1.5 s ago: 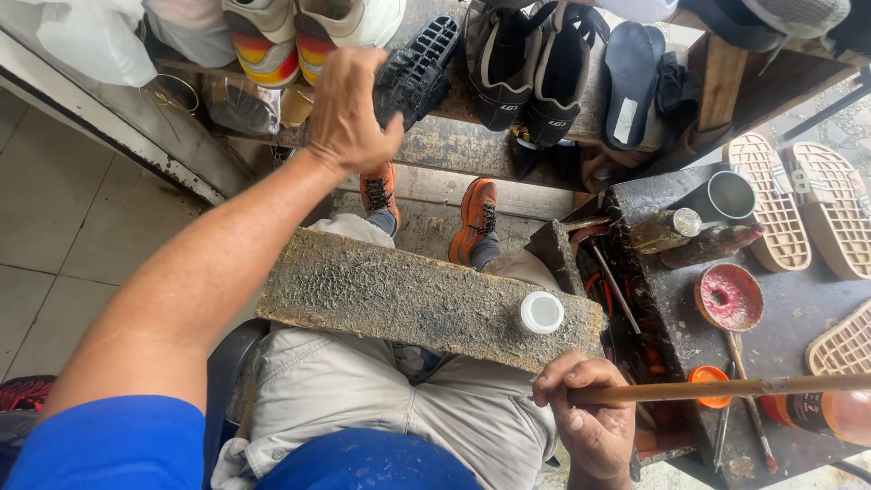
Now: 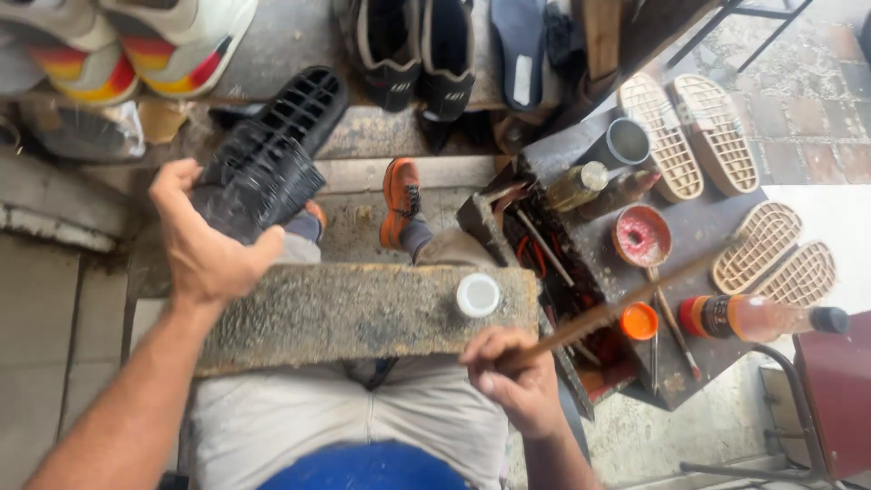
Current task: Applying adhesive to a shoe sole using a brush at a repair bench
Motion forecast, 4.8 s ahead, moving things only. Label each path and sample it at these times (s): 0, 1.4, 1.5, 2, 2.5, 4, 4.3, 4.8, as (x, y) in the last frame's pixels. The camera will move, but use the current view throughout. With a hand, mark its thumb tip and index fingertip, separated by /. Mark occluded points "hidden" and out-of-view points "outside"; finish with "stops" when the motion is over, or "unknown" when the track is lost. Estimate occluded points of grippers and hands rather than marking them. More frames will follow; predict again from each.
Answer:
black slide sandal with grid sole: (269, 152) (361, 441) (360, 441) (351, 454) (354, 450) (344, 418) (344, 406) (343, 413)
long wooden-handled brush: (599, 316) (445, 321) (442, 328) (442, 337) (426, 346) (614, 344) (640, 354) (622, 326)
left hand: (269, 228)/(191, 167) (328, 472)/(344, 438) (338, 466)/(345, 425) outside/(329, 431) outside/(330, 417) (308, 405)/(349, 394) (312, 389)/(353, 380) (313, 400)/(331, 379)
right hand: (480, 380)/(489, 359) (396, 445)/(391, 386) (386, 458)/(383, 393) (386, 459)/(385, 397) (378, 469)/(375, 403) (519, 319)/(521, 315) (524, 315)/(528, 310) (499, 304)/(500, 300)

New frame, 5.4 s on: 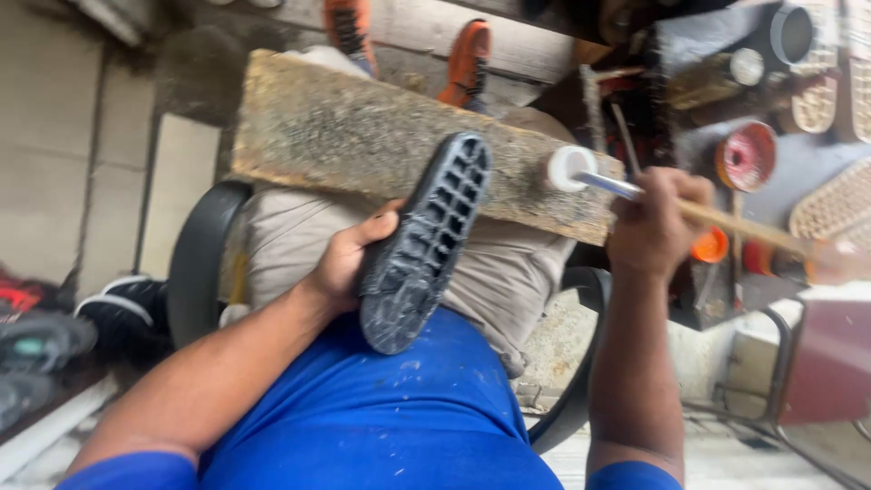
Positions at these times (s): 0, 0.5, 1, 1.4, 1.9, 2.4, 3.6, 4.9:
black slide sandal with grid sole: (425, 242) (441, 262) (446, 274) (464, 280) (466, 290) (464, 291) (471, 294) (462, 293)
long wooden-handled brush: (735, 225) (649, 291) (686, 292) (762, 284) (746, 299) (719, 301) (765, 258) (711, 318)
left hand: (393, 222)/(419, 202) (411, 245)/(438, 220) (420, 273)/(449, 236) (444, 292)/(469, 248) (454, 309)/(477, 260) (453, 310)/(475, 261) (456, 322)/(479, 268) (454, 312)/(480, 262)
right hand: (641, 174)/(653, 183) (513, 275)/(544, 260) (555, 242)/(590, 242) (633, 226)/(659, 225) (587, 270)/(627, 269) (561, 287)/(605, 284) (608, 258)/(655, 241) (552, 300)/(598, 308)

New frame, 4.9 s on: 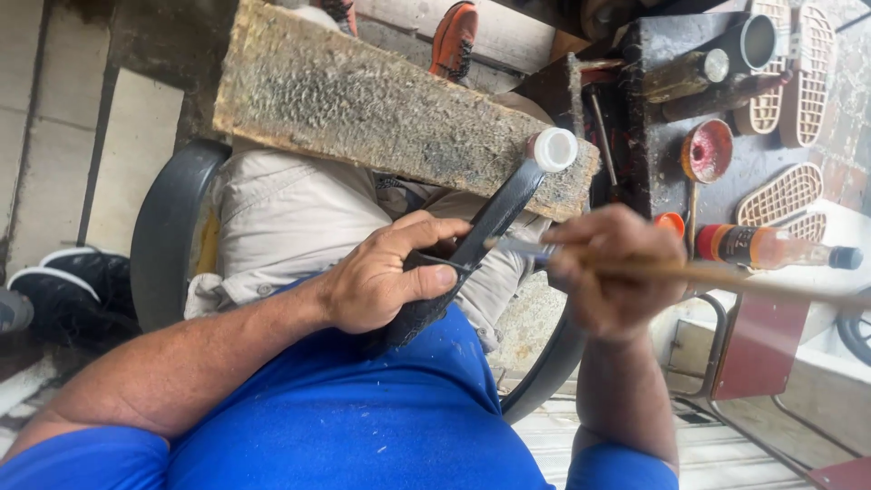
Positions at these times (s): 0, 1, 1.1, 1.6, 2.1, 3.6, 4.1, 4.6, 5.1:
black slide sandal with grid sole: (460, 256) (449, 256) (450, 257) (458, 258) (455, 253) (424, 215) (426, 216) (424, 218) (430, 222)
long wooden-handled brush: (694, 275) (711, 197) (732, 189) (757, 127) (675, 181) (622, 262) (599, 247) (582, 289) (593, 259)
left hand: (454, 273)/(477, 228) (444, 272)/(467, 233) (436, 270)/(462, 234) (443, 271)/(463, 230) (444, 262)/(462, 222) (418, 205)/(429, 191) (432, 212)/(444, 202) (419, 218)/(433, 208) (430, 216)/(445, 204)
right hand: (550, 260)/(590, 270) (596, 185)/(622, 186) (615, 174)/(640, 179) (637, 135)/(653, 134) (532, 232)/(562, 211) (545, 259)/(544, 250) (494, 241)/(517, 239) (478, 268)/(504, 266) (499, 248)/(528, 241)

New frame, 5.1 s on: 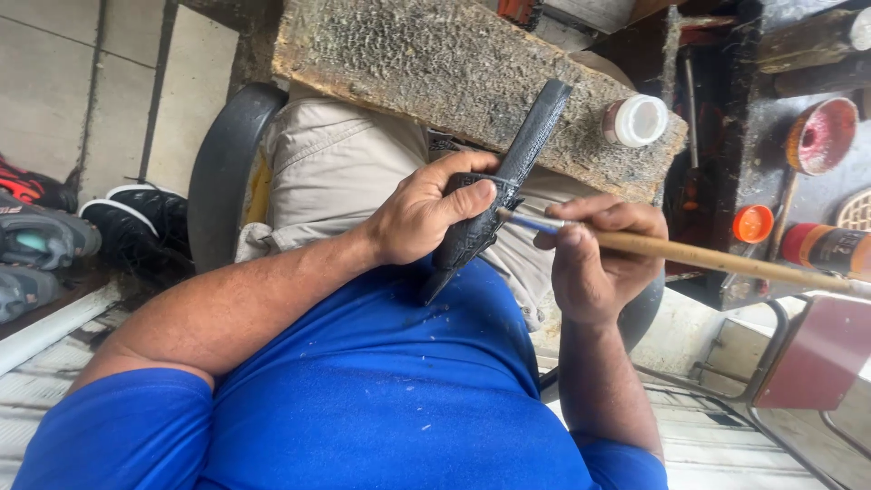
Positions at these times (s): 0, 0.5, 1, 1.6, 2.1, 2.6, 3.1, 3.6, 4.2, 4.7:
black slide sandal with grid sole: (495, 193) (504, 203) (506, 205) (506, 206) (497, 206) (483, 195) (476, 192) (476, 198) stops
long wooden-handled brush: (687, 255) (728, 257) (731, 302) (736, 291) (751, 227) (681, 227) (645, 215) (643, 283) (681, 227) (641, 312)
left hand: (498, 187)/(513, 174) (500, 200)/(513, 179) (504, 208)/(515, 184) (507, 204)/(516, 184) (494, 204)/(505, 181) (457, 172)/(477, 162) (464, 171)/(480, 155) (479, 181)/(488, 168) (490, 185)/(499, 173) (479, 180)/(489, 169)
right hand: (575, 230)/(608, 226) (602, 215)/(649, 213) (579, 242)/(624, 245) (584, 217)/(619, 236) (601, 190)/(653, 198) (537, 214)/(577, 215) (518, 222)/(550, 216) (509, 260)/(550, 264) (561, 204)/(595, 209) (515, 273)/(553, 280)

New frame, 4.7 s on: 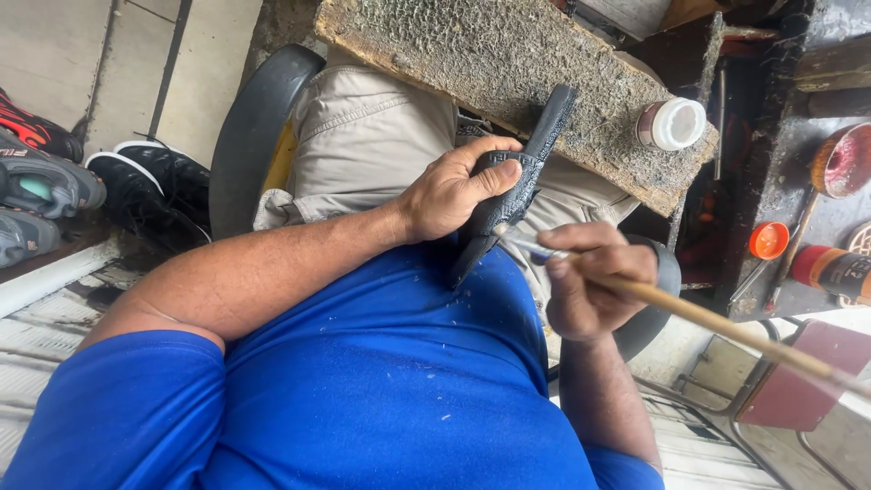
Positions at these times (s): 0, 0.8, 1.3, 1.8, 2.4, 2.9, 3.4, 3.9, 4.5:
long wooden-handled brush: (680, 309) (687, 343) (709, 288) (702, 288) (720, 230) (748, 180) (785, 94) (737, 160) (699, 222)
left hand: (519, 164)/(527, 155) (529, 169)/(530, 157) (534, 180)/(541, 167) (520, 175)/(526, 161) (524, 177)/(531, 161) (523, 176)/(530, 162) (527, 183)/(532, 168) (489, 162)/(506, 145) (485, 161)/(504, 145)
right hand: (552, 260)/(590, 271) (544, 272)/(587, 291) (584, 231)/(623, 243) (572, 236)/(606, 250) (601, 183)/(637, 196) (602, 153)/(638, 173) (619, 109)/(650, 101) (611, 146)/(639, 147) (546, 217)/(572, 225)

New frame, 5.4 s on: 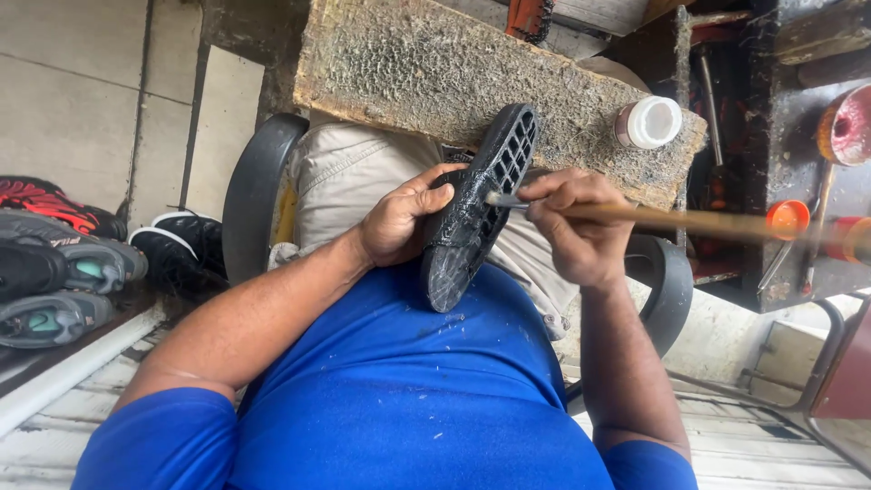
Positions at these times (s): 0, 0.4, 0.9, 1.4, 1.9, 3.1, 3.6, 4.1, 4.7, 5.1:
black slide sandal with grid sole: (478, 208) (478, 205) (485, 165) (458, 134) (483, 150) (502, 142) (507, 125) (502, 120) (509, 117) (537, 105)
long wooden-handled brush: (674, 220) (651, 265) outside outside (780, 227) (654, 274) (639, 288) (661, 280) (710, 241) (755, 224)
left hand: (451, 188)/(470, 169) (453, 185)/(471, 164) (414, 208)/(466, 82) (460, 217)/(432, 58) (478, 190)/(460, 84) (501, 183)/(488, 66) (508, 181)/(493, 49) (510, 181)/(492, 44) (514, 178)/(499, 44) (536, 176)/(537, 21)
right hand: (524, 206)/(553, 213) (514, 255)/(543, 255) (740, 143)/(762, 138) (711, 125)/(725, 125) (777, 190)/(705, 186) (543, 155)/(570, 163) (562, 155)/(550, 179) (566, 141)/(557, 166) (557, 109)/(584, 114) (588, 94)/(624, 96)

